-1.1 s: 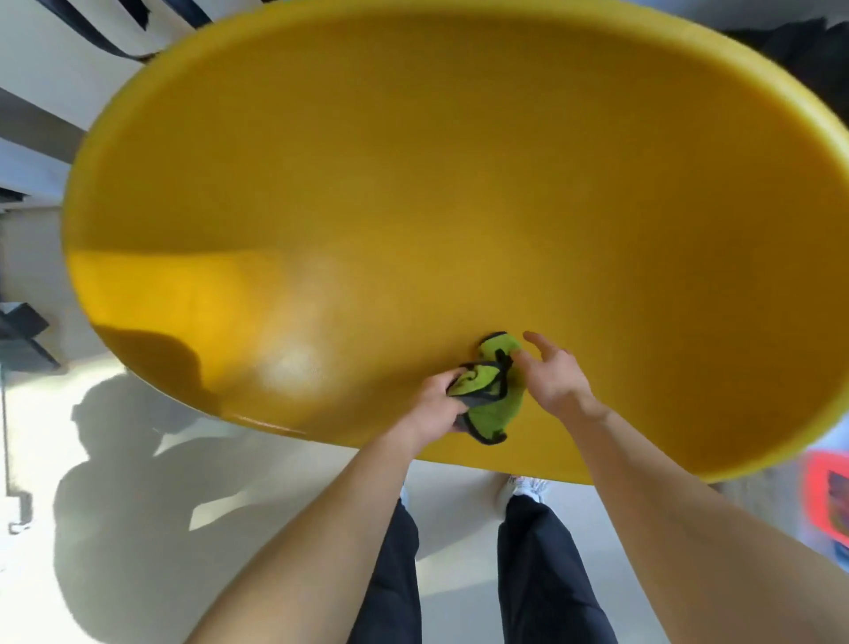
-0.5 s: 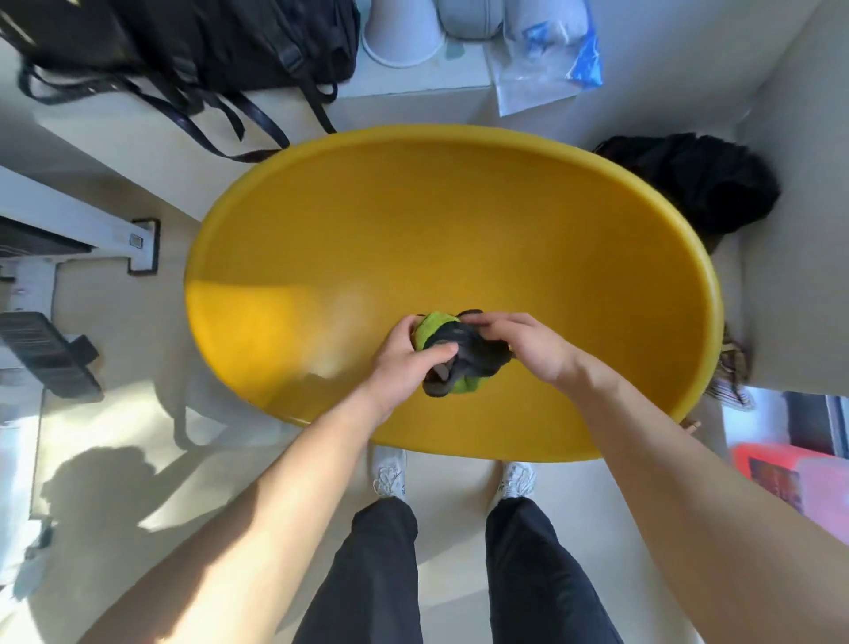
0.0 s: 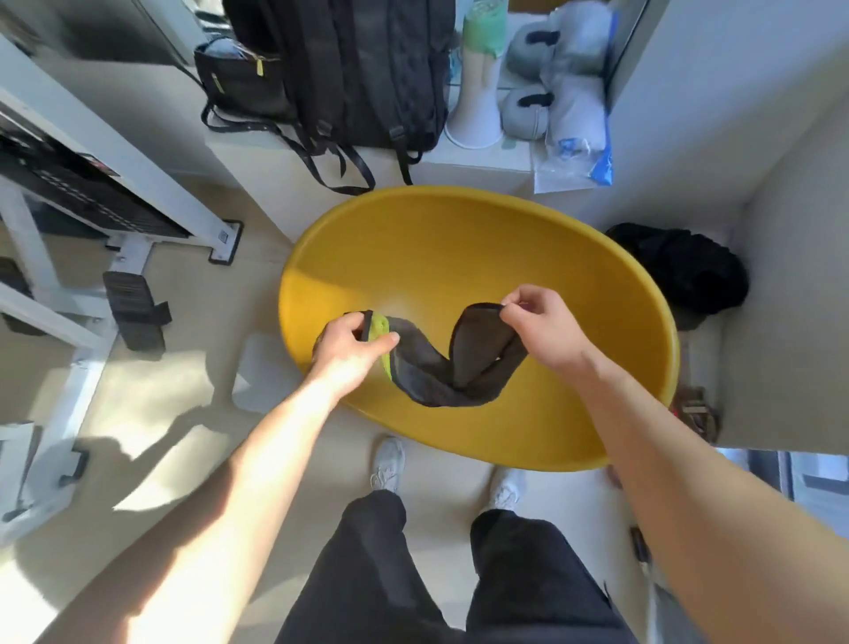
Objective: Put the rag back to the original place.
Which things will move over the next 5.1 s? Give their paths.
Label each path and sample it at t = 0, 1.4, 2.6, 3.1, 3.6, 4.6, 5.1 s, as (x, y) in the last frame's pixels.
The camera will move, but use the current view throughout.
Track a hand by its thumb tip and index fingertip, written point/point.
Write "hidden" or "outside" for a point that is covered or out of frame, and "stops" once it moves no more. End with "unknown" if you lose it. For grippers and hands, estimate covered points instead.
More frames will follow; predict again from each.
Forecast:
green and gray rag: (444, 369) outside (11, 274) (189, 371) (275, 388) (190, 330) (238, 362)
left hand: (398, 332)/(388, 332) (15, 384)/(21, 333) outside (157, 399)/(140, 416) (240, 390)/(241, 389) (169, 361)/(158, 365) (222, 406)/(221, 403)
right hand: (503, 310)/(505, 321) outside/(15, 328) (77, 200)/(69, 207) (237, 341)/(242, 351) (292, 345)/(296, 343) (229, 315)/(241, 309) (280, 356)/(284, 353)

